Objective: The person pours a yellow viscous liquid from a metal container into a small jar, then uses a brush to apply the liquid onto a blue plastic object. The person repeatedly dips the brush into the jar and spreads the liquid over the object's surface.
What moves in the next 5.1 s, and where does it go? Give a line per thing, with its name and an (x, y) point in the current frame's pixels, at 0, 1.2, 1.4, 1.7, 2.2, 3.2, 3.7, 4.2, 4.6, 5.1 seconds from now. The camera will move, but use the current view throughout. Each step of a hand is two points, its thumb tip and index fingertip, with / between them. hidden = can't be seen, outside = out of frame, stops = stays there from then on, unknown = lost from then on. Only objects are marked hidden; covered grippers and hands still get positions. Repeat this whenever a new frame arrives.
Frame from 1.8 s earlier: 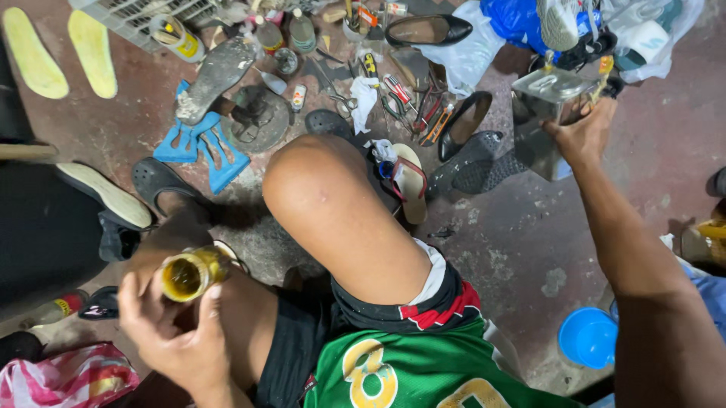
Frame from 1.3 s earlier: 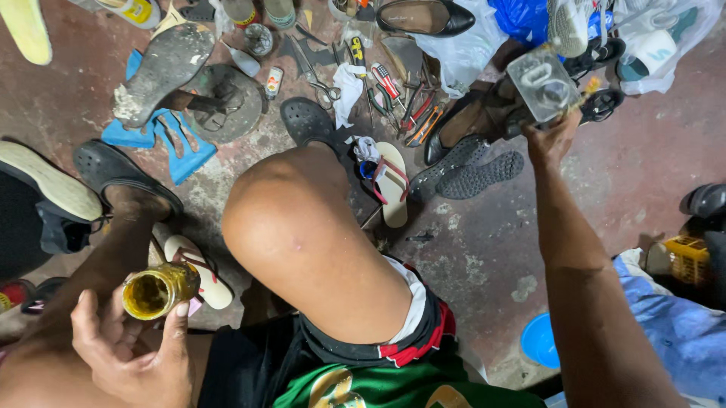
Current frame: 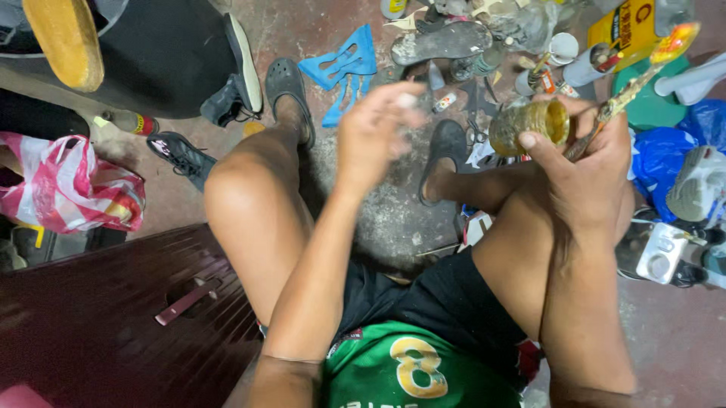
small glass glue jar: (530, 126) (527, 136) (509, 139) (467, 154) (420, 187) (383, 217) stops
glue-crusted orange toothbrush: (624, 96) (577, 86) (570, 85) (535, 94) (435, 162) (423, 226) (443, 247) (461, 265) (397, 255) (365, 246)
blue slotted plastic piece: (339, 60) (342, 58) (336, 35) outside (196, 132) (262, 246) (275, 270) (289, 273) (288, 312) (290, 325)
left hand: (408, 97)/(409, 72) (343, 69)/(341, 61) (331, 29)/(331, 25) outside (135, 130)/(135, 112) (203, 251)/(200, 239) (222, 250)/(224, 238) (247, 236)/(252, 223) (272, 251)/(289, 242) (284, 265)/(301, 257)
right hand: (519, 136)/(555, 113) (512, 116)/(529, 102) (507, 132)/(533, 119) (463, 166)/(487, 133) (399, 211)/(435, 164) (459, 252)/(457, 232) (392, 235)/(392, 228) (479, 263)/(466, 253) (427, 254)/(417, 246) (393, 247)/(382, 233)

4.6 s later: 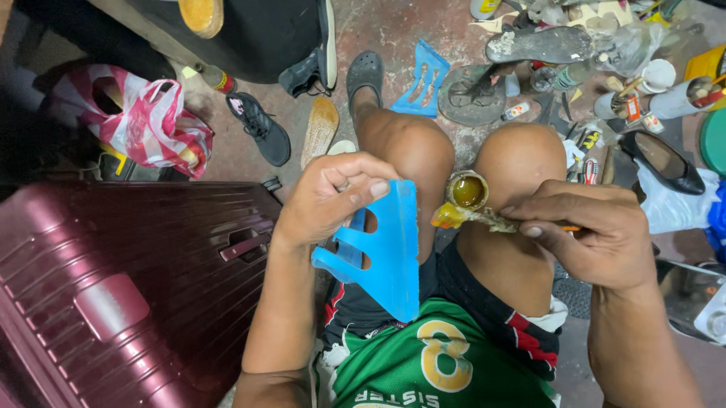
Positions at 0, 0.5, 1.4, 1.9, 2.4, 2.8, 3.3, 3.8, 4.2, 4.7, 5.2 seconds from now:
glue-crusted orange toothbrush: (495, 220) (467, 203) (459, 217) (460, 219) (452, 227) (446, 229) (519, 208) (530, 223) (494, 253) (442, 246) (440, 212)
blue slotted plastic piece: (380, 249) (376, 264) (376, 261) (375, 263) (373, 249) (368, 240) (344, 235) (352, 223) (357, 215) (362, 224) (364, 236)
left hand: (379, 188)/(394, 185) (383, 206)/(398, 203) (377, 201)/(392, 199) (378, 206)/(394, 201) (371, 186)/(384, 183) (361, 173)/(374, 172) (322, 177)/(335, 175) (332, 161)/(343, 158) (338, 151)/(349, 146) (345, 156)/(357, 151) (358, 169)/(370, 166)
right hand: (527, 224)/(520, 213) (496, 209)/(490, 192) (493, 220)/(478, 204) (494, 221)/(481, 207) (491, 225)/(471, 213) (474, 234)/(462, 221) (554, 223)/(555, 215) (556, 214)/(543, 212) (521, 249)/(517, 240) (471, 244)/(460, 230) (467, 213)/(466, 199)

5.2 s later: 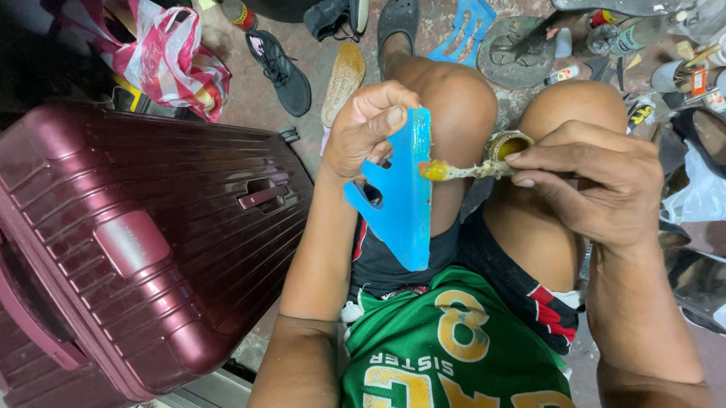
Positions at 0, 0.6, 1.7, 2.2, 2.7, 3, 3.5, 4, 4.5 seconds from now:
glue-crusted orange toothbrush: (490, 169) (480, 192) (475, 214) (476, 251) (479, 246) (476, 212) (480, 185) (492, 165) (482, 189)
blue slotted plastic piece: (398, 190) (397, 180) (392, 173) (382, 167) (387, 171) (391, 182) (391, 198) (398, 208) (394, 200)
left hand: (400, 113)/(412, 111) (389, 102)/(403, 100) (379, 97)/(399, 93) (366, 89)/(384, 79) (375, 95)/(396, 91) (380, 107)/(402, 103) (391, 125)/(405, 123) (402, 135)/(419, 133) (392, 124)/(408, 123)
right hand: (521, 173)/(524, 155) (521, 192)/(513, 182) (517, 213)/(500, 197) (505, 246)/(501, 237) (504, 239)/(504, 232) (509, 211)/(500, 203) (506, 184)/(505, 176) (507, 169)/(519, 153) (504, 190)/(507, 177)

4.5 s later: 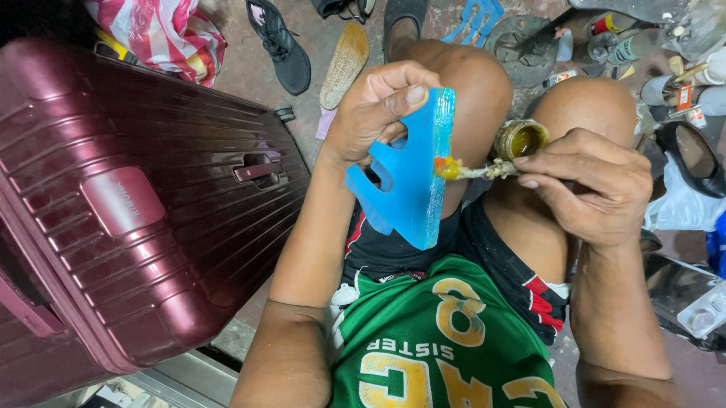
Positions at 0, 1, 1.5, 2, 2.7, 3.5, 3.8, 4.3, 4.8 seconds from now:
glue-crusted orange toothbrush: (501, 169) (502, 160) (508, 148) (572, 127) (536, 108) (524, 129) (520, 129) (572, 136) (602, 137)
blue slotted plastic piece: (411, 173) (409, 182) (406, 193) (414, 169) (419, 157) (407, 139) (403, 138) (381, 136) (376, 117)
left hand: (419, 91)/(434, 93) (421, 106)/(435, 108) (425, 124)/(437, 125) (419, 96)/(433, 95) (424, 84)/(442, 79) (398, 60)/(417, 72) (389, 59)/(410, 58) (345, 50)/(370, 44) (309, 49)/(335, 33)
right hand: (524, 172)/(530, 158) (526, 158)/(527, 146) (531, 149)/(535, 137) (546, 157)/(548, 159) (439, 190)/(494, 134) (437, 198)/(493, 155) (437, 199)/(494, 162) (469, 196)/(511, 172) (517, 202)/(545, 193)

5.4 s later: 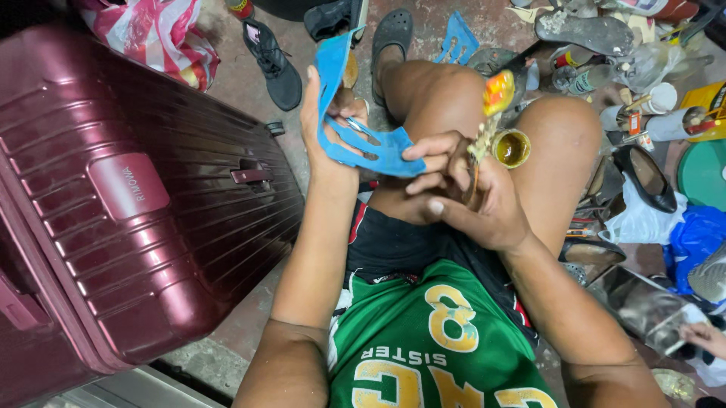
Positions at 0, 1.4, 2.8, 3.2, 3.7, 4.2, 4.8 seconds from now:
glue-crusted orange toothbrush: (481, 145) (440, 60) (555, 214) (654, 210) (503, 171) (482, 161) (498, 122)
blue slotted plastic piece: (352, 125) (330, 117) (358, 123) (377, 124) (403, 142) (401, 146) (391, 153)
left hand: (307, 73)/(325, 82) (305, 106)/(316, 106) (350, 85)/(351, 87) (377, 78)/(386, 69) (406, 94)/(418, 84) (407, 98)/(422, 86) (397, 107)/(412, 97)
right hand: (432, 202)/(423, 156) (433, 86)/(410, 103) (584, 217)/(568, 210) (661, 210)/(633, 215) (529, 180)/(522, 161) (505, 174)/(500, 154) (518, 140)/(519, 119)

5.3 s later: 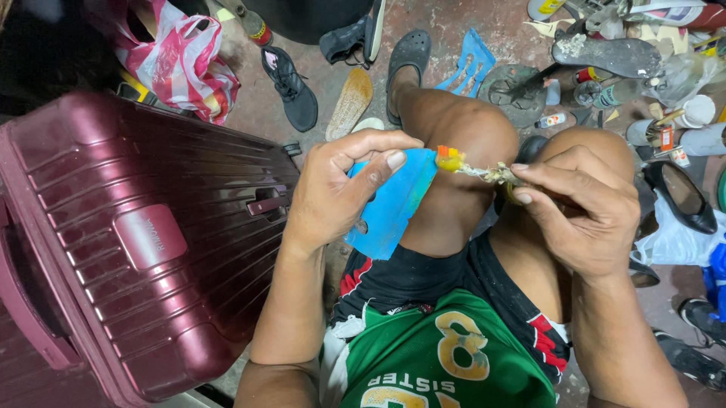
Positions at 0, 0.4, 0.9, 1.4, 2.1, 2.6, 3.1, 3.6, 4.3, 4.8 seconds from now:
glue-crusted orange toothbrush: (500, 175) (493, 179) (480, 185) (468, 193) (444, 215) (438, 227) (450, 183) (427, 211) (429, 224) (429, 221)
blue slotted plastic piece: (391, 202) (391, 206) (391, 202) (387, 193) (382, 178) (373, 166) (375, 169) (367, 161) stops
left hand: (396, 159)/(412, 146) (398, 163)/(413, 151) (394, 158)/(410, 148) (389, 151)/(405, 141) (381, 135)/(398, 125) (370, 120)/(387, 108) (372, 123)/(390, 113) (359, 115)/(377, 103) (352, 110)/(371, 98) (355, 111)/(372, 97)
right hand: (518, 188)/(525, 165) (513, 190)/(517, 170) (503, 196)/(503, 176) (492, 203)/(487, 184) (474, 223)/(460, 205) (468, 231)/(454, 218) (469, 195)/(468, 178) (458, 218)/(443, 202) (453, 229)/(440, 217) (454, 228)/(442, 212)

